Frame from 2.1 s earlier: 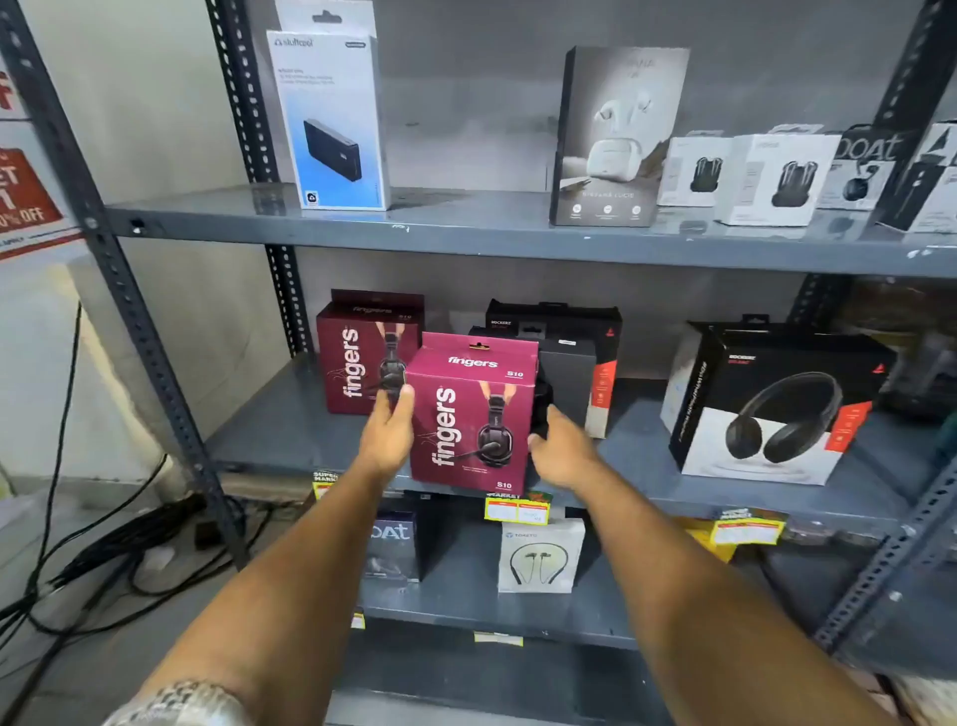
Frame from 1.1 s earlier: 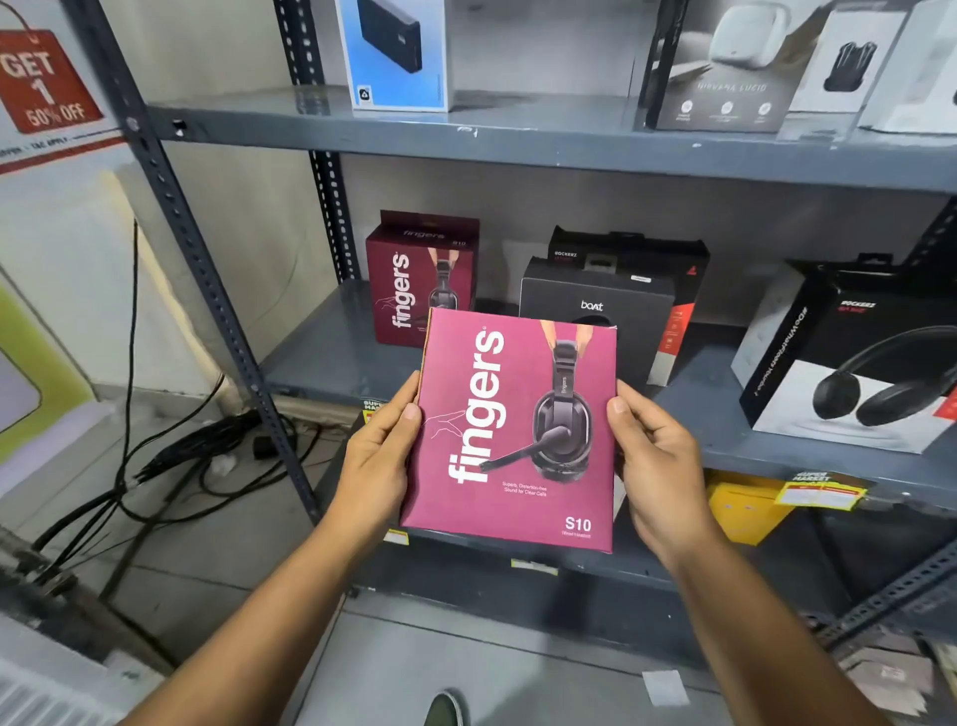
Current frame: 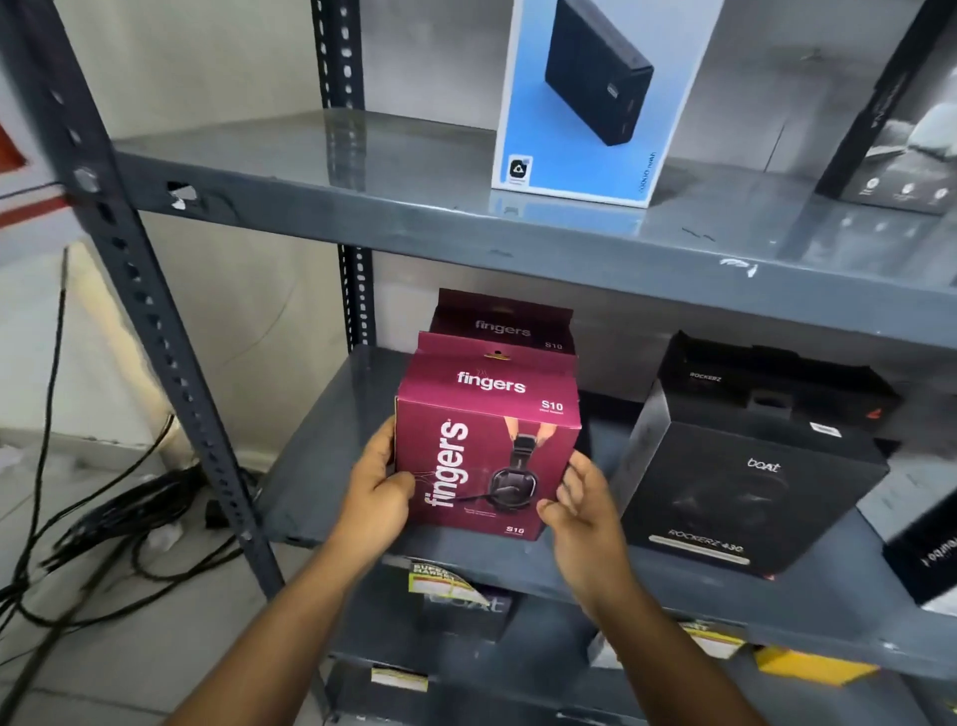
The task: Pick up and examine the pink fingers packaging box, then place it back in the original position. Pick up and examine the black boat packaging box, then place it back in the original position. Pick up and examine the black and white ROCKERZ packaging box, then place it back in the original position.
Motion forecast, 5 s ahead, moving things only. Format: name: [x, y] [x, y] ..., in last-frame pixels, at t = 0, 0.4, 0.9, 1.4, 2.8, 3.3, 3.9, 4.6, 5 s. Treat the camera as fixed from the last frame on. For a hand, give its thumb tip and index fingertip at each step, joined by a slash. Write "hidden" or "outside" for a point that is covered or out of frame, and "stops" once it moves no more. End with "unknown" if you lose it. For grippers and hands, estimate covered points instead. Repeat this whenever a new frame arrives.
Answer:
pink fingers headset box: [484, 446] [488, 423] stops
black boat Rockerz 430 box: [740, 482] [740, 482] [740, 482] [765, 541] [602, 515] [602, 525] stops
black and white ROCKERZ box: [927, 554] [927, 554] [927, 554] [927, 554] [927, 554] [927, 554] outside outside outside
left hand: [401, 495]/[420, 423] [421, 502]/[388, 445] [650, 504]/[610, 467] [703, 578]/[698, 531] [540, 632]/[533, 553] outside/[620, 686] outside outside/[938, 547] [881, 559]/[841, 517]
right hand: [541, 514]/[557, 456] [567, 523]/[591, 466] [810, 544]/[847, 508] [856, 598]/[881, 534] [666, 521]/[669, 471] [792, 587]/[800, 540] outside outside outside

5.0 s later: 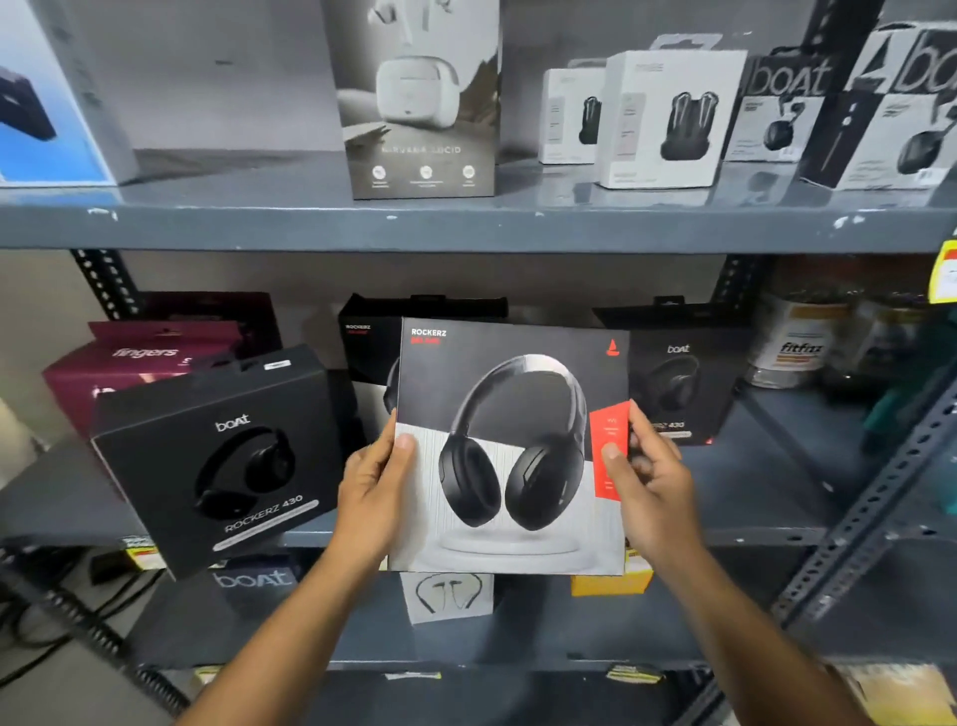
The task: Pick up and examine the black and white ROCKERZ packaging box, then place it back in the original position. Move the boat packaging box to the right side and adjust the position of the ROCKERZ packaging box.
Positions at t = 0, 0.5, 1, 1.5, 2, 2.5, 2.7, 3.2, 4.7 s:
black boat Rockerz 430 box: [224, 464] [224, 464] [224, 464] [247, 453] [253, 506] [463, 508] [585, 474] [689, 427] [673, 434]
black and white ROCKERZ box: [511, 446] [434, 407] [437, 388] stops
left hand: [410, 436]/[414, 414] [396, 458]/[361, 403] [340, 616]/[342, 561] [167, 555]/[151, 497] [120, 576]/[129, 527] [354, 559]/[347, 499] [492, 532]/[490, 473] [624, 471]/[619, 425] [651, 492]/[575, 437]
right hand: [605, 450]/[625, 399] [507, 463]/[531, 387] [419, 491]/[414, 451] [326, 488]/[341, 434] [354, 493]/[354, 453] [568, 519]/[575, 465] [666, 518]/[692, 465] [730, 453]/[758, 429] [779, 447]/[763, 437]

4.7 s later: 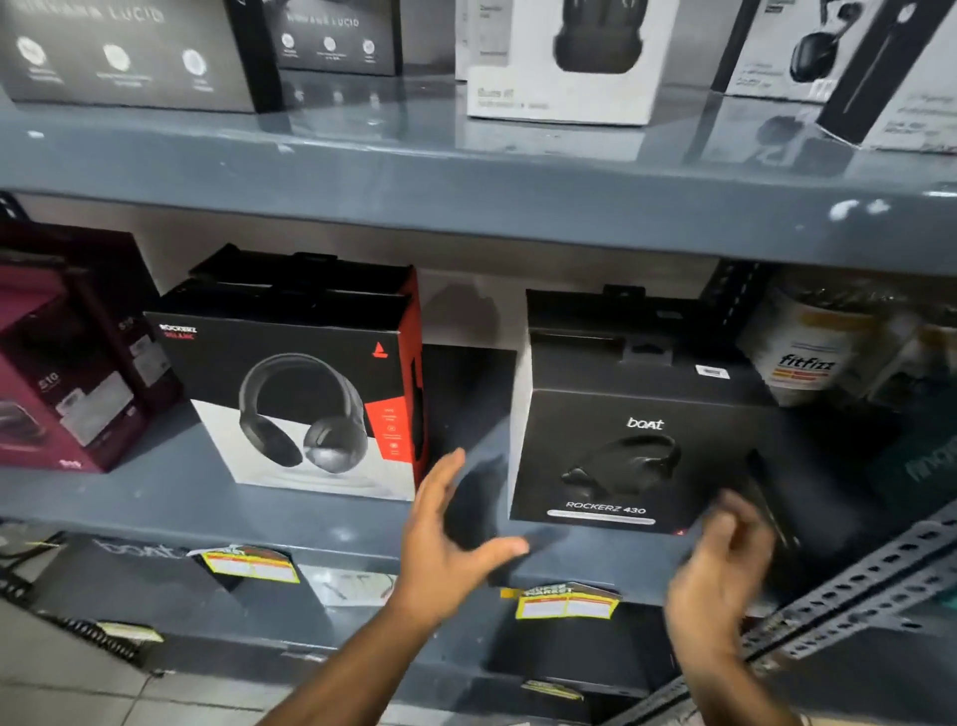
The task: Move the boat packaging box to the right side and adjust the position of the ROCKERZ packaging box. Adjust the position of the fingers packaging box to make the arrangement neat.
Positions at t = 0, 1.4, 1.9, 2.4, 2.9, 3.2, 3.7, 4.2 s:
pink fingers headset box: [52, 382] [52, 382] [52, 382] [52, 382] [92, 379] [94, 374] [102, 376] [110, 378]
black and white ROCKERZ box: [299, 397] [325, 396] [331, 398] [356, 398] stops
left hand: [532, 553]/[470, 457] [259, 459]/[259, 432] [235, 453]/[214, 400] outside outside outside outside outside
right hand: [722, 511]/[709, 489] [392, 399]/[385, 404] [395, 414]/[429, 411] outside/[103, 366] [34, 454]/[93, 376] [30, 462]/[92, 379] [34, 461]/[103, 396] outside/[111, 397]

